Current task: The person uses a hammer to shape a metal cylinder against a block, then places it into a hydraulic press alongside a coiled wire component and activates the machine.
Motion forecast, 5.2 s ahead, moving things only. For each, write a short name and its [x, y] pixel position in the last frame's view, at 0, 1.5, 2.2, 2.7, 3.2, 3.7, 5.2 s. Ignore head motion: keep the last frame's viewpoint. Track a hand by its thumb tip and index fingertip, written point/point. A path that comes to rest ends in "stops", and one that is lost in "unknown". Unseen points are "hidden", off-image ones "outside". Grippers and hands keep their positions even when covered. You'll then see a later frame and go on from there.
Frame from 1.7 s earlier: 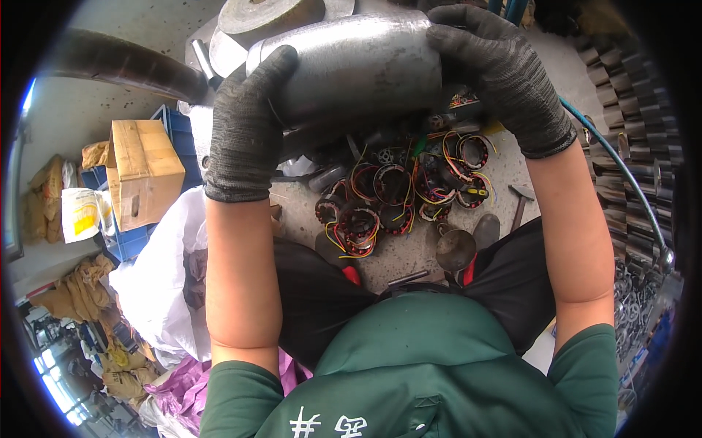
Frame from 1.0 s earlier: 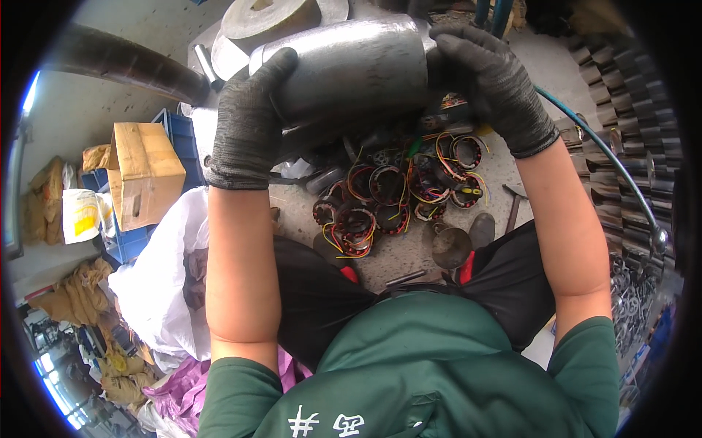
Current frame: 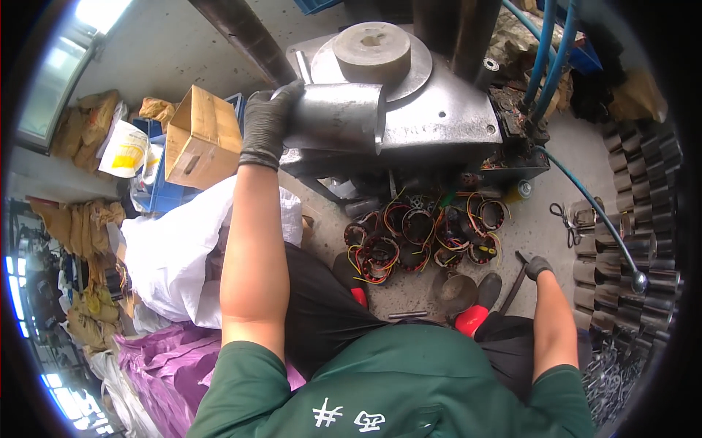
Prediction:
large metal cylinder housing: [332, 117] [328, 107] [317, 111] stops
hammer: [516, 283] [520, 212] [407, 121] [401, 113] [385, 114] [391, 119] [389, 126]
left hand: [307, 80]/[304, 84] [382, 110]/[365, 72] [380, 124]/[339, 86] [381, 122]/[338, 84] [385, 115]/[339, 82] [382, 114]/[342, 79] [378, 107]/[348, 76]
right hand: [532, 266]/[534, 268] [524, 223]/[521, 226] [433, 136]/[442, 133] [426, 127]/[439, 122] [417, 134]/[428, 116] [421, 139]/[427, 127] [418, 148]/[425, 136]

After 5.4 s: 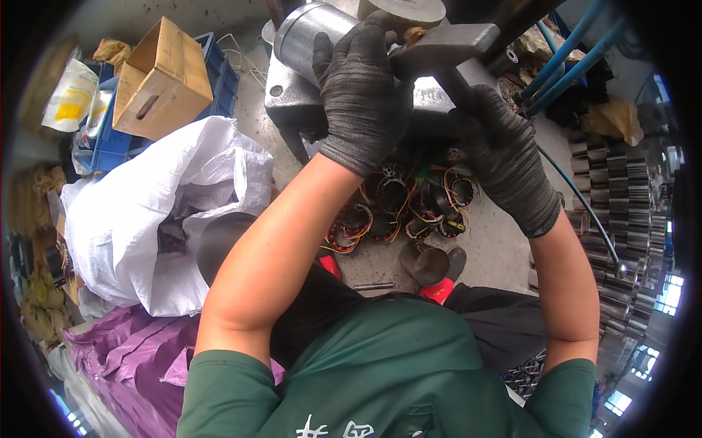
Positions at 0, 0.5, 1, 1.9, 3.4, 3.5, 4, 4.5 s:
hammer: [457, 85] [456, 85] [485, 84] [456, 73] [464, 57] [463, 60] [464, 65] [463, 214]
left hand: [412, 63]/[391, 21] [411, 65]/[385, 21] [411, 75]/[389, 34] [389, 85]/[366, 64] [294, 8]/[283, 31] [297, 8]/[285, 31] [299, 6]/[288, 30] [299, 7]/[291, 28]
right hand: [457, 113]/[459, 103] [455, 111]/[459, 103] [475, 96]/[470, 99] [453, 93]/[453, 83] [454, 72]/[459, 66] [457, 70]/[460, 71] [459, 79]/[461, 74] [466, 218]/[470, 209]

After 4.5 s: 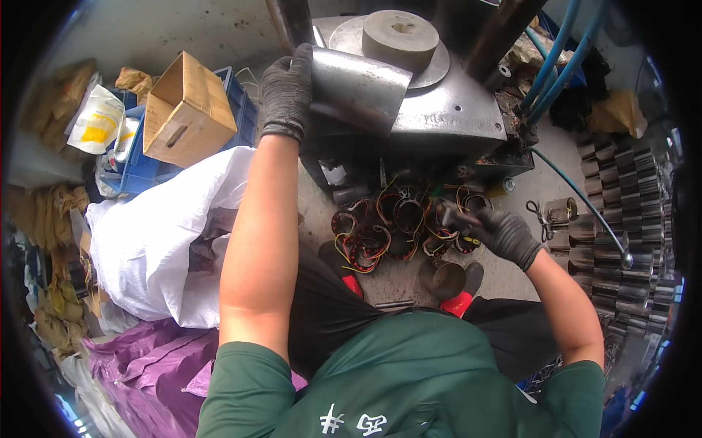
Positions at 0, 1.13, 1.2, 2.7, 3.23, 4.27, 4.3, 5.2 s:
large metal cylinder housing: [353, 90] [471, 135] [471, 138] [467, 134] [481, 59] [403, 36] [400, 37] outside
hammer: [474, 227] hidden hidden hidden hidden [495, 272] stops
coiled stator with colored wires: [367, 245] [367, 245] [367, 245] [367, 245] [367, 245] [367, 245] [367, 245] [359, 234]
left hand: [310, 46]/[304, 64] [395, 123]/[422, 127] [400, 125]/[428, 127] [404, 136]/[429, 131] [407, 76]/[439, 73] [411, 63]/[400, 44] [418, 71]/[410, 53] [370, 232]/[369, 209]
right hand: [477, 231]/[480, 221] [504, 164]/[473, 105] [481, 166]/[479, 112] [447, 180]/[507, 104] [491, 94]/[516, 79] [480, 90]/[481, 71] [486, 123]/[486, 105] [520, 283]/[524, 248]

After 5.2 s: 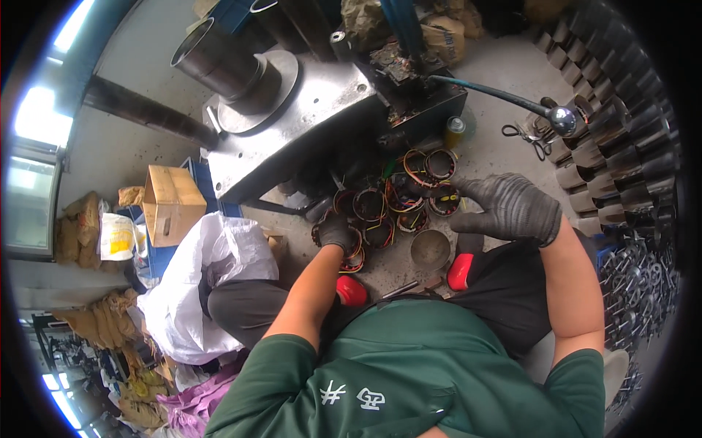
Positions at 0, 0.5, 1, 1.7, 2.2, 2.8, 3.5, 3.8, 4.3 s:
coiled stator with colored wires: [338, 239] [351, 184] [381, 89] [326, 125] [311, 143] [295, 119] [225, 126] [219, 123] [265, 133]
left hand: [352, 232]/[343, 212] [336, 189]/[328, 180] [352, 136]/[344, 116] [358, 165]/[361, 151] [329, 143]/[336, 142] [325, 159]/[300, 132] [195, 146]/[249, 101] [188, 148]/[230, 104] [221, 161]/[267, 134]
right hand: [463, 226]/[460, 185] [417, 204]/[406, 156] [377, 140]/[364, 72] [407, 90]/[354, 107] [388, 93]/[344, 115] [350, 48]/[320, 91] [391, 70]/[385, 55] [388, 70]/[382, 65] [393, 49]/[367, 47]

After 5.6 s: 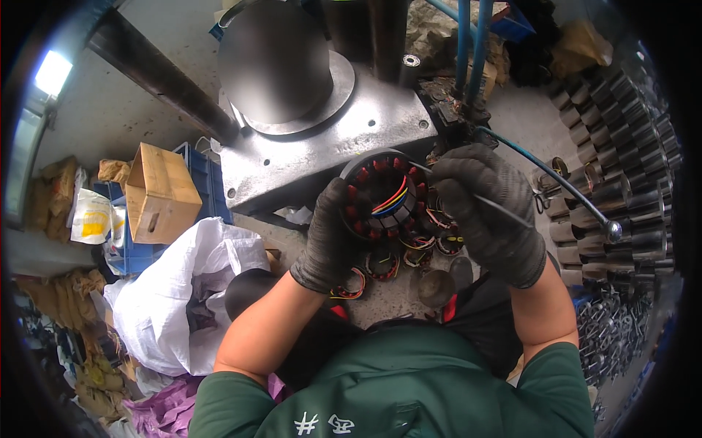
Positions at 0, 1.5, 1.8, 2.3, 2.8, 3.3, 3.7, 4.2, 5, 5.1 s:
coiled stator with colored wires: [383, 196] [359, 177] [362, 173] [347, 162] [324, 151] [395, 168] [408, 182] [407, 189] [419, 189] [408, 177]
thin metal rod: [474, 197] [481, 192] [490, 189] [452, 134] hidden hidden hidden hidden hidden hidden
left hand: [337, 172]/[394, 167] [287, 170]/[363, 161] [290, 170]/[359, 158] [279, 164]/[353, 146] [267, 163]/[332, 137] [419, 213]/[358, 135] [427, 230]/[401, 158] [387, 185]/[378, 166] [406, 216]/[407, 163] [392, 188]/[392, 139]
right hand: [442, 184]/[440, 169] [464, 186]/[451, 175] [483, 186]/[469, 167] [434, 135]/[426, 119] [389, 146]/[401, 103] [451, 136]/[397, 124] [455, 152]/[404, 143] [448, 157]/[400, 150] [455, 137]/[413, 149] [459, 132]/[410, 140]

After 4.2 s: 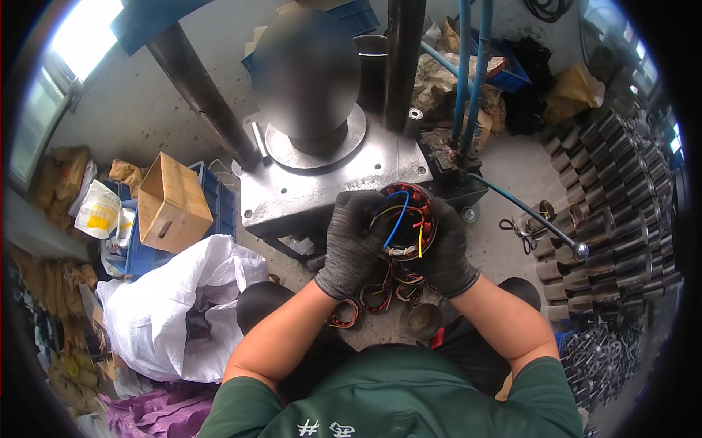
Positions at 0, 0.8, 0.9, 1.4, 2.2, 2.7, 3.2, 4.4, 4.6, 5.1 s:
coiled stator with colored wires: [405, 221] [415, 221] [406, 210] [284, 23] [296, 42] stops
shiny steel sleeve: [422, 321] [422, 321] [422, 321] [422, 321] [422, 321] [420, 313] [424, 284] [242, 35] [246, 25] [251, 10]
left hand: [388, 218]/[382, 202] [402, 243]/[406, 201] [394, 218]/[396, 180] [299, 53]/[282, 42] [300, 71]/[292, 58] [351, 191]/[337, 166] [404, 290]/[418, 251] [195, 60]/[185, 65] [192, 37]/[188, 44] [198, 4]/[189, 12]
right hand: [439, 197]/[401, 190] [447, 180]/[411, 190] [449, 176]/[410, 182] [478, 194]/[450, 188] [408, 278]/[408, 258] [431, 311]/[432, 303] [463, 293]/[456, 265] [566, 101]/[573, 87] [567, 101]/[568, 86] [567, 103]/[563, 89]

